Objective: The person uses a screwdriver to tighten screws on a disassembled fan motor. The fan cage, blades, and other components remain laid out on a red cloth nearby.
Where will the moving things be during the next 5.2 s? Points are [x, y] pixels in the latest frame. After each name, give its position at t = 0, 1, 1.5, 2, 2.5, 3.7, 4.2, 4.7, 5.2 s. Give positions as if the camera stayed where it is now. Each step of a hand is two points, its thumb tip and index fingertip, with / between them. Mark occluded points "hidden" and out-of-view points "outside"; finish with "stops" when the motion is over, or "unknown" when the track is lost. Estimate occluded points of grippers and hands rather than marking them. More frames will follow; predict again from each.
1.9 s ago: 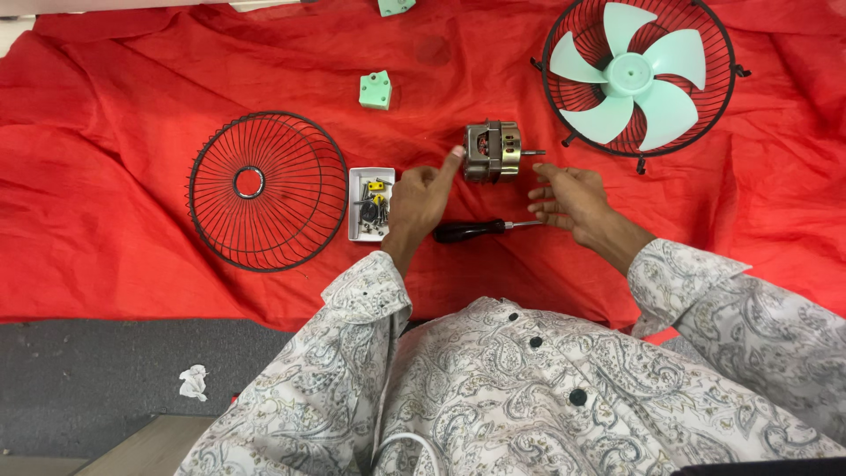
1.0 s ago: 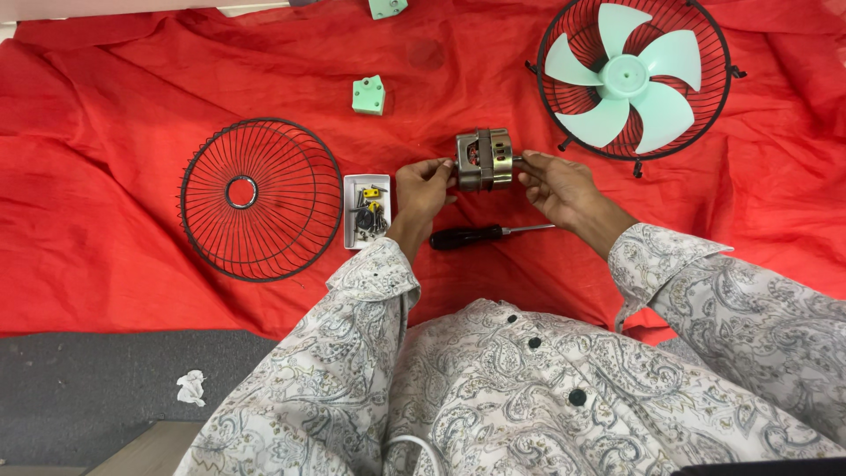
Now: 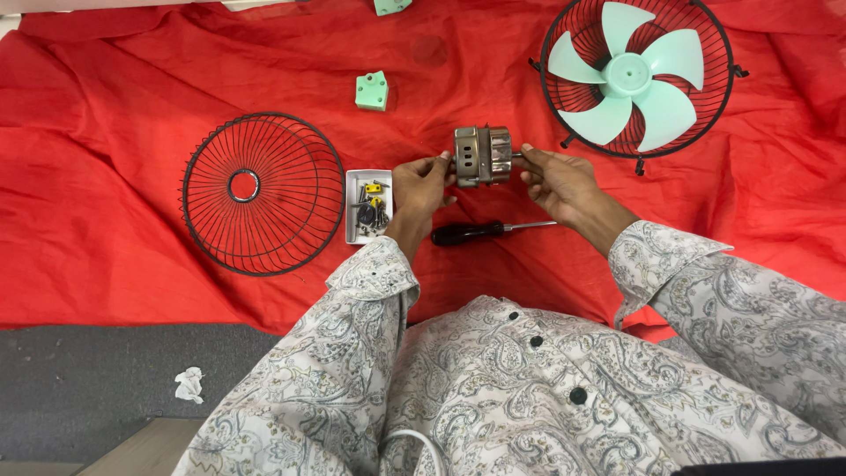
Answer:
black-handled screwdriver: [493, 229] [493, 229] [493, 229] [489, 228] [500, 206] [572, 176] stops
left hand: [447, 153]/[454, 163] [450, 151]/[453, 158] [467, 213]/[457, 200] [477, 239]/[480, 222] [493, 225]/[491, 198] [477, 179]/[475, 164] stops
right hand: [527, 147]/[522, 154] [533, 152]/[525, 158] [543, 179]/[539, 183] [500, 226]/[497, 236] [500, 209]/[490, 198] [566, 186]/[555, 174] [566, 181]/[555, 171] [564, 180]/[554, 173] [565, 188]/[548, 167]

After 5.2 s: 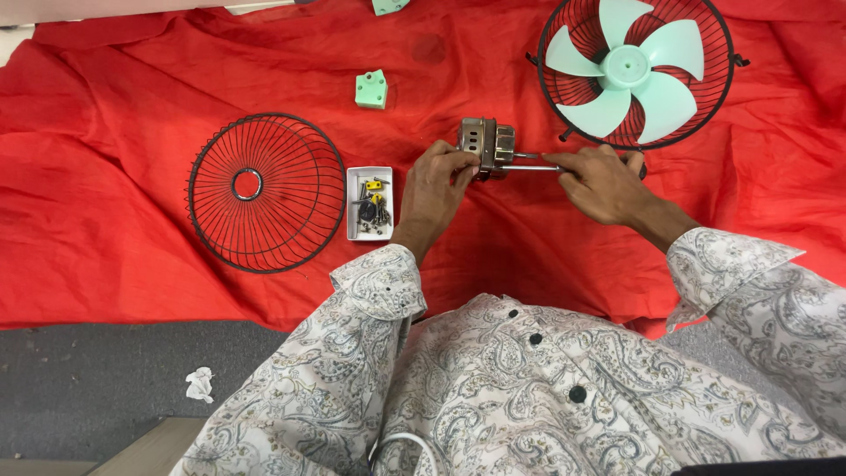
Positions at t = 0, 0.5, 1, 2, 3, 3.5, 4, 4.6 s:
black-handled screwdriver: [572, 169] [568, 179] [573, 169] [531, 162] [516, 157] stops
right hand: [567, 181]/[549, 161] [565, 179]/[549, 172] [578, 185]/[555, 168] [499, 171]/[506, 171] [487, 162]/[498, 168] stops

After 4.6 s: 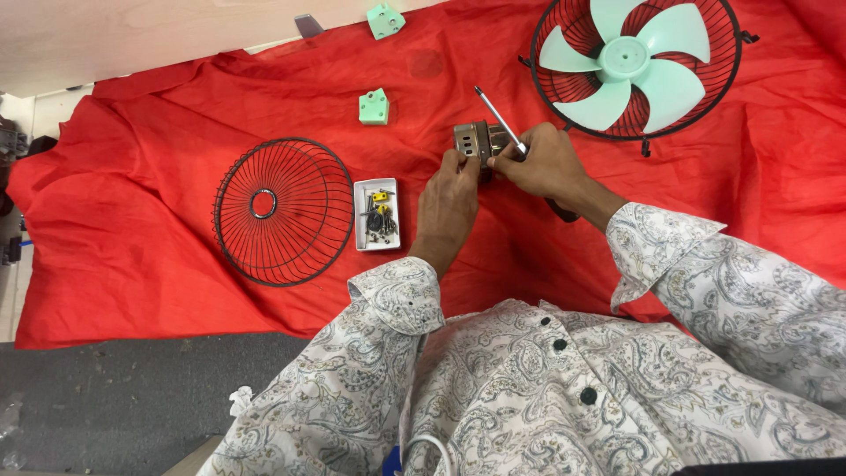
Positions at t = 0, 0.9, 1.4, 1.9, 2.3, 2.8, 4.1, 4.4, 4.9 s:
black-handled screwdriver: [525, 152] [589, 158] [582, 160] [579, 157] [580, 162] [579, 157] [526, 154] [522, 149] [518, 147]
left hand: [472, 173]/[472, 165] [479, 170]/[479, 164] [480, 172]/[479, 163] [478, 173]/[477, 165] [472, 178]/[466, 149] [473, 179]/[467, 165] [476, 175]/[476, 171] stops
right hand: [495, 162]/[508, 168] [593, 175]/[564, 166] [583, 177]/[554, 165] [590, 172]/[551, 159] [588, 168]/[567, 148] [580, 169]/[577, 153] [495, 170]/[502, 169] stops

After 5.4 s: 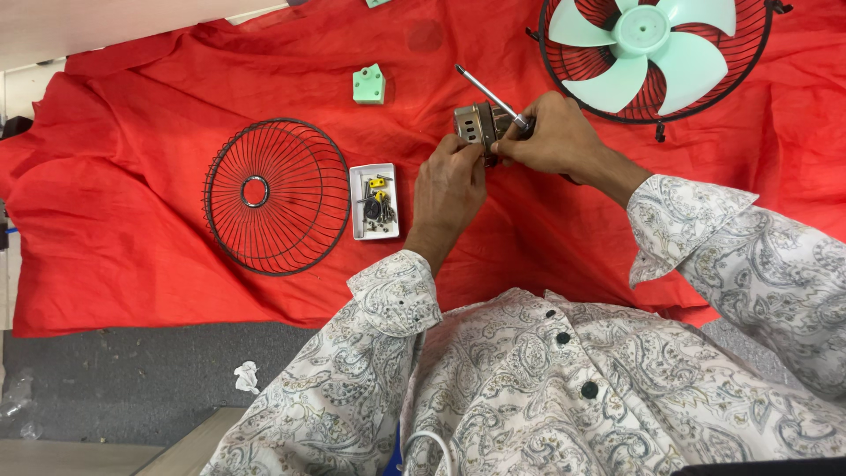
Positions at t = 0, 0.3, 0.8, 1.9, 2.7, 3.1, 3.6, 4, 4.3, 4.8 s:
black-handled screwdriver: [526, 126] [526, 129] [572, 145] [592, 133] [588, 130] [589, 144] [562, 144] [531, 142] [525, 139] [523, 138]
right hand: [502, 148]/[511, 150] [500, 151]/[517, 155] [581, 162]/[558, 143] [602, 142]/[575, 126] [591, 144]/[572, 132] [596, 152]/[585, 139] [538, 165]/[541, 160] [503, 150]/[508, 149] stops

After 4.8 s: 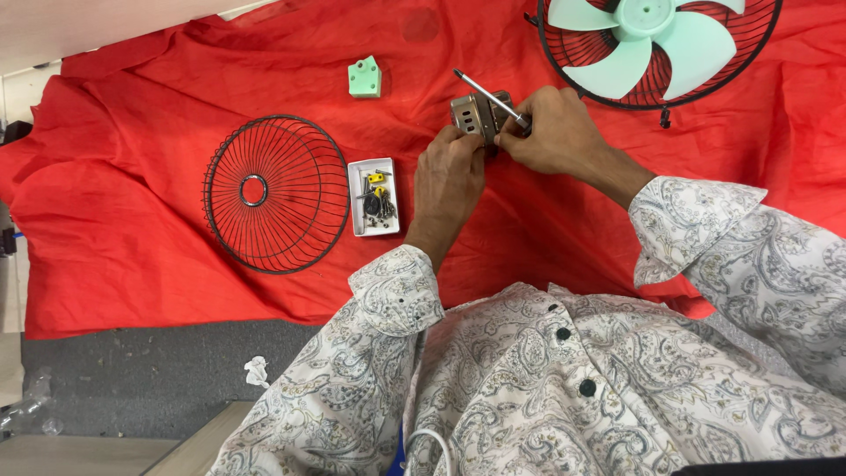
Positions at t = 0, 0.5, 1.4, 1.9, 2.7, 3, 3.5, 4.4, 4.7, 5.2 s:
black-handled screwdriver: [525, 124] [530, 125] [596, 127] [600, 125] [594, 120] [594, 124] [593, 117] stops
left hand: [481, 147]/[481, 140] [481, 143]/[479, 139] [479, 144]/[478, 139] [478, 148]/[478, 139] [477, 154]/[475, 123] [478, 154]/[476, 121] [480, 152]/[476, 120] [477, 151]/[478, 138] stops
right hand: [505, 141]/[510, 139] [505, 142]/[508, 138] [596, 143]/[570, 119] [614, 138]/[582, 120] [598, 123]/[583, 105] [597, 133]/[591, 113] [610, 125]/[573, 115] [587, 141]/[569, 123] [604, 129]/[571, 118] [589, 133]/[583, 125]

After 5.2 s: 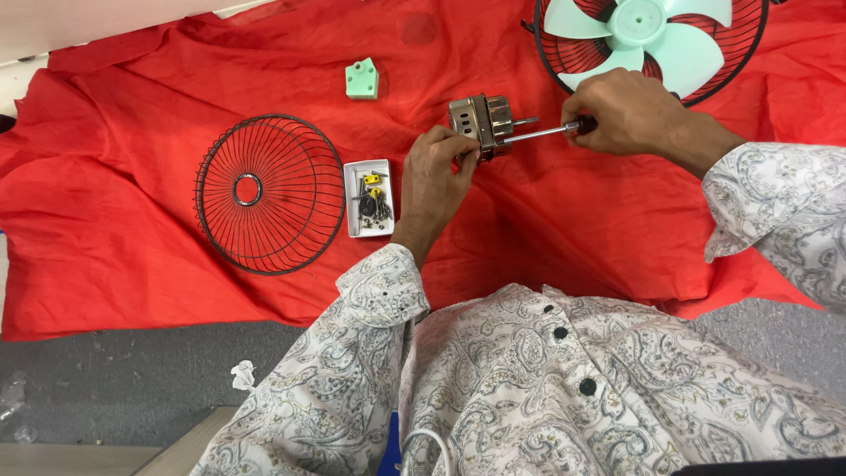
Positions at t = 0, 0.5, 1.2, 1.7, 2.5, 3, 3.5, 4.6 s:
black-handled screwdriver: [586, 124] [586, 127] [526, 136] [524, 129] [522, 126] [523, 126] [529, 129] [596, 121]
right hand: [581, 140]/[575, 132] [600, 135]/[566, 123] [495, 149]/[504, 144] [495, 143]/[504, 143] [496, 145]/[507, 144] [498, 143]/[505, 145] [506, 151]/[513, 147] [613, 132]/[570, 119]

